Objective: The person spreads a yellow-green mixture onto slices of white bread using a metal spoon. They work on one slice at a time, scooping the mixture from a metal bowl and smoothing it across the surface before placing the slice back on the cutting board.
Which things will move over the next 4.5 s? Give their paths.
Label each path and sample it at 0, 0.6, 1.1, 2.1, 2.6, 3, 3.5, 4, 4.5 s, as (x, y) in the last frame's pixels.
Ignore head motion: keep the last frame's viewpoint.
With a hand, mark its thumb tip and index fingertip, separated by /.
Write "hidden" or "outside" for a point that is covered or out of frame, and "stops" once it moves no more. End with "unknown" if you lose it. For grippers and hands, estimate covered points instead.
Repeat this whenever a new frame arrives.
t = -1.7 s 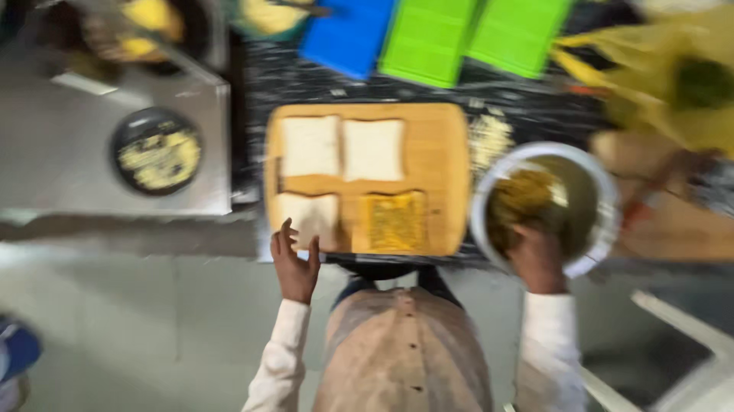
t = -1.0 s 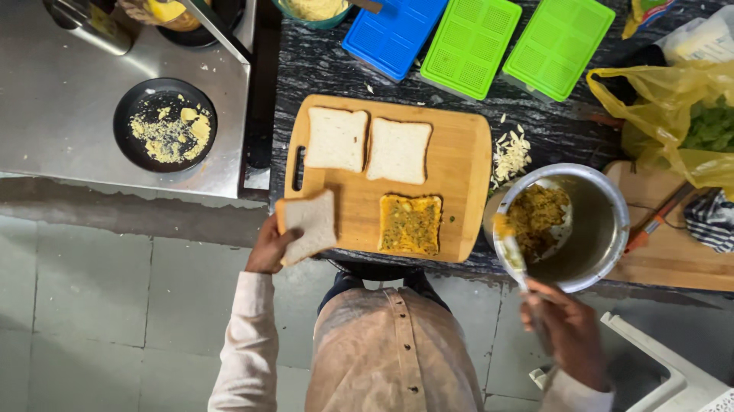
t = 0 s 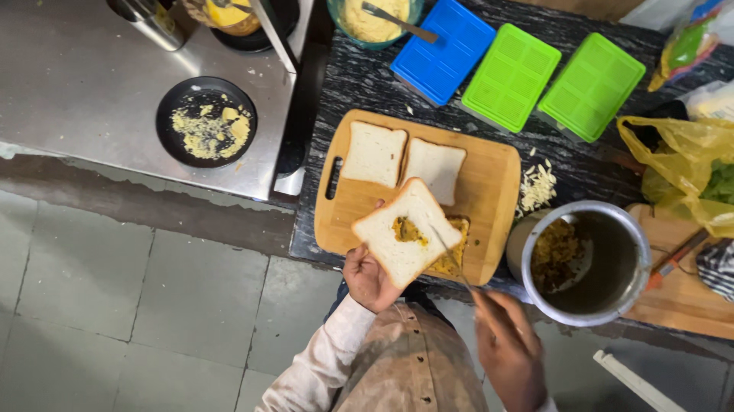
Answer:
white bread slice: (407, 232) (425, 238) (428, 256) (486, 272) (494, 272) (491, 267) (492, 270) (472, 260) (474, 259)
metal spreading knife: (453, 261) (460, 260) (438, 287) (507, 275) (534, 271) (554, 294) (536, 294) (576, 276) (531, 259)
left hand: (360, 244)/(384, 202) (362, 236)/(413, 212) (362, 250)/(416, 224) (463, 268)/(480, 241) (467, 265)/(484, 240) (447, 256)/(478, 232) (451, 255)/(481, 232) (435, 249)/(462, 229) (435, 243)/(466, 226)
right hand: (474, 314)/(475, 289) (474, 292)/(474, 275) (469, 337)/(463, 307) (546, 282)/(545, 270) (539, 285)/(532, 276) (565, 332)/(560, 313) (548, 344)/(552, 327) (573, 298)/(575, 276) (534, 276)/(532, 267)

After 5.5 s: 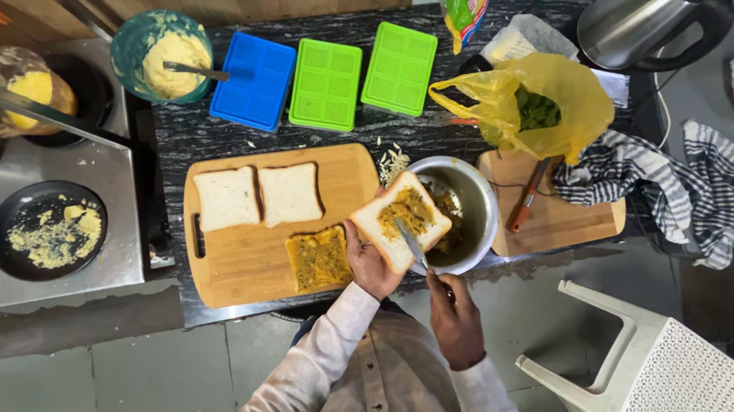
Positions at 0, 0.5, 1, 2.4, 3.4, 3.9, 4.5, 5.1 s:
white bread slice: (401, 221) (409, 229) (409, 228) (439, 221) (433, 232) (421, 226) (421, 236) (421, 249)
metal spreading knife: (417, 252) (421, 240) (428, 259) (476, 253) (467, 220) (461, 242) (466, 237) (466, 225)
left hand: (341, 221)/(383, 190) (344, 223)/(392, 197) (345, 220)/(396, 192) (372, 210)/(429, 186) (372, 213)/(429, 193) (362, 215)/(414, 194) (356, 220)/(415, 201) (362, 224)/(421, 221)
right hand: (434, 289)/(429, 272) (446, 277)/(439, 257) (441, 290)/(434, 280) (485, 269)/(477, 258) (486, 260)/(483, 243) (475, 284)/(474, 268) (482, 264)/(477, 249) (509, 248)/(496, 234)

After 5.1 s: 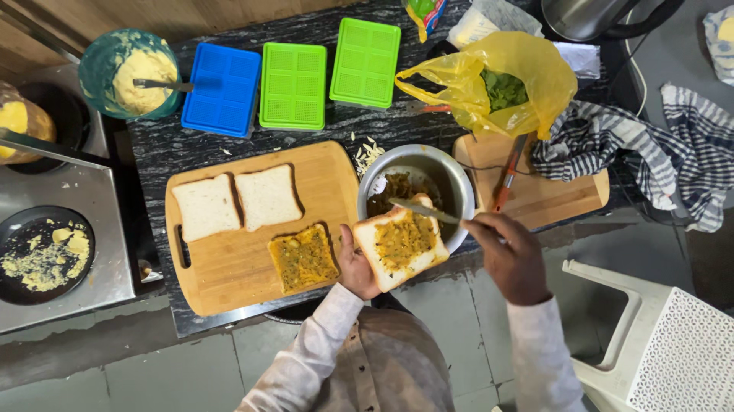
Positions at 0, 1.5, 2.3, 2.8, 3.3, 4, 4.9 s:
white bread slice: (400, 243) (411, 224) (414, 221) (400, 219) (391, 225) (420, 243) (410, 226)
metal spreading knife: (437, 214) (435, 227) (436, 225) (464, 243) (442, 250) (459, 207) (450, 217)
left hand: (338, 223)/(398, 214) (350, 213)/(402, 184) (363, 213)/(403, 184) (351, 214)/(391, 185) (343, 215)/(383, 197) (386, 212)/(412, 219) (346, 216)/(405, 199)
right hand: (482, 233)/(466, 219) (456, 266)/(448, 243) (461, 264)/(454, 240) (498, 286)/(490, 267) (476, 284)/(466, 265) (504, 216)/(493, 205) (491, 237)/(476, 223)

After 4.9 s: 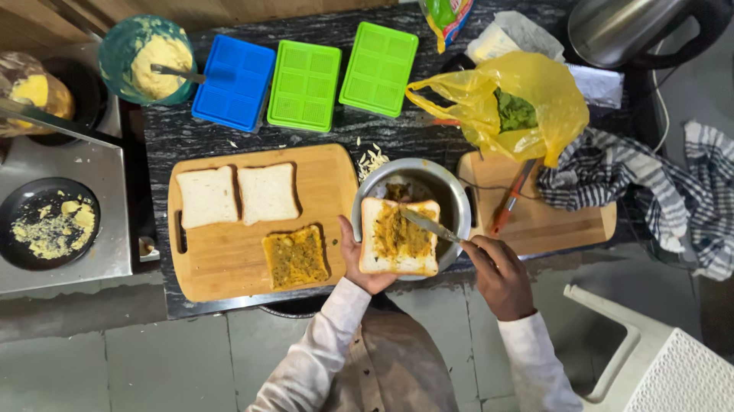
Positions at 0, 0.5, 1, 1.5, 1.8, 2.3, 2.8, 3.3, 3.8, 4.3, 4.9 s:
white bread slice: (399, 236) (387, 229) (410, 219) (411, 216) (401, 214) (396, 209) (395, 205) (392, 205) (390, 205) (392, 206) (399, 213)
metal spreading knife: (440, 231) (430, 276) (457, 228) (452, 205) (449, 234) (456, 234) (461, 231) (459, 244) (436, 249) (456, 241) (442, 234)
left hand: (336, 218)/(398, 207) (341, 199)/(397, 195) (366, 193)/(407, 174) (364, 199)/(404, 177) (353, 195)/(398, 173) (340, 194)/(389, 168) (336, 199)/(382, 167) (338, 205)/(373, 168) (334, 202)/(371, 163) (338, 194)/(383, 164) (352, 185)/(394, 162)
right hand: (479, 257)/(465, 241) (468, 305)/(453, 288) (506, 245)/(492, 231) (505, 224)/(493, 210) (497, 247)/(482, 236) (500, 256)/(486, 240) (496, 266)/(484, 246) (481, 275)/(468, 252) (469, 281)/(459, 261) (495, 260)/(485, 248) (488, 253)/(474, 241)

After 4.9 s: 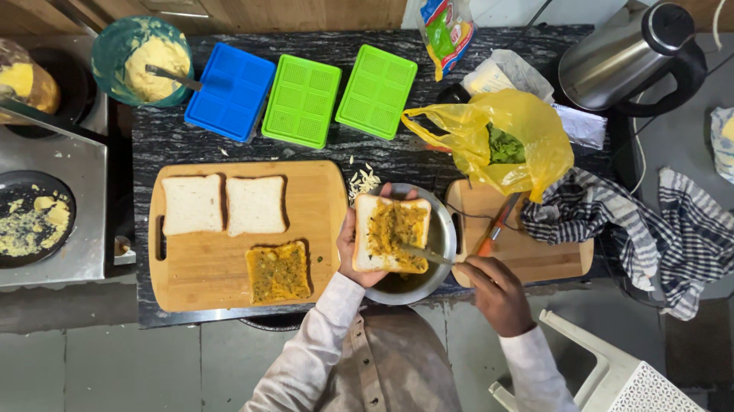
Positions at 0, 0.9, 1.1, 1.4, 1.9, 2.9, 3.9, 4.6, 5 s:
white bread slice: (391, 233) (391, 243) (395, 244) (393, 243) (390, 234) (393, 236) (399, 248) (394, 235) (397, 232)
metal spreading knife: (431, 256) (492, 225) (450, 225) (450, 243) (453, 263) (457, 250) (456, 230) (428, 269) (411, 249)
left hand: (346, 204)/(388, 184) (342, 208)/(402, 201) (347, 209)/(408, 202) (348, 210)/(406, 201) (336, 216)/(392, 195) (329, 232)/(379, 193) (350, 221)/(399, 200) (340, 217)/(386, 191) (343, 212)/(388, 184)
right hand: (476, 277)/(462, 264) (528, 253)/(518, 239) (495, 259)/(488, 238) (488, 271)/(477, 253) (495, 291)/(481, 275) (482, 278)/(478, 269) (496, 264)/(486, 246) (456, 301)/(452, 286) (448, 274)/(440, 261)

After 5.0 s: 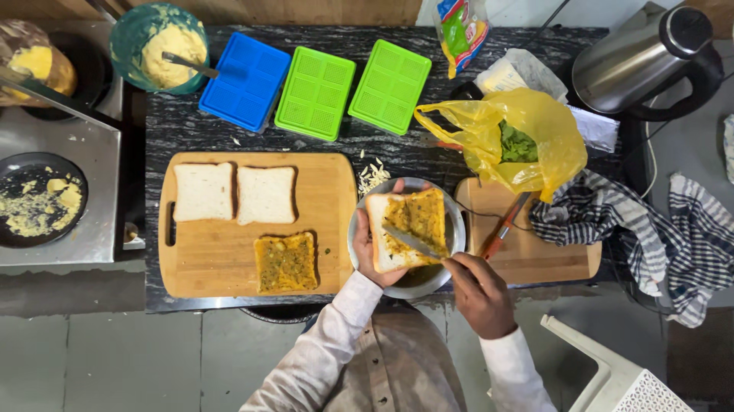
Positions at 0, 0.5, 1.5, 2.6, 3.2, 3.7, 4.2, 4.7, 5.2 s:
white bread slice: (407, 230) (403, 227) (401, 227) (396, 219) (399, 222) (397, 220) (411, 226) stops
metal spreading knife: (421, 247) (436, 264) (432, 252) (405, 274) (401, 262) (408, 265) (405, 272) (433, 269) (424, 278)
left hand: (354, 207)/(400, 181) (352, 205)/(395, 179) (346, 213)/(381, 179) (351, 215)/(368, 172) (353, 217)/(375, 175) (371, 225)/(370, 175) (352, 212)/(388, 177) (344, 214)/(390, 182) (338, 216)/(386, 177)
right hand: (456, 274)/(449, 260) (472, 282)/(461, 267) (459, 289)/(454, 273) (434, 302)/(430, 286) (425, 298)/(422, 282) (429, 304)/(426, 284) (440, 308)/(433, 289) (460, 305)/(454, 290) (453, 321)/(446, 304)

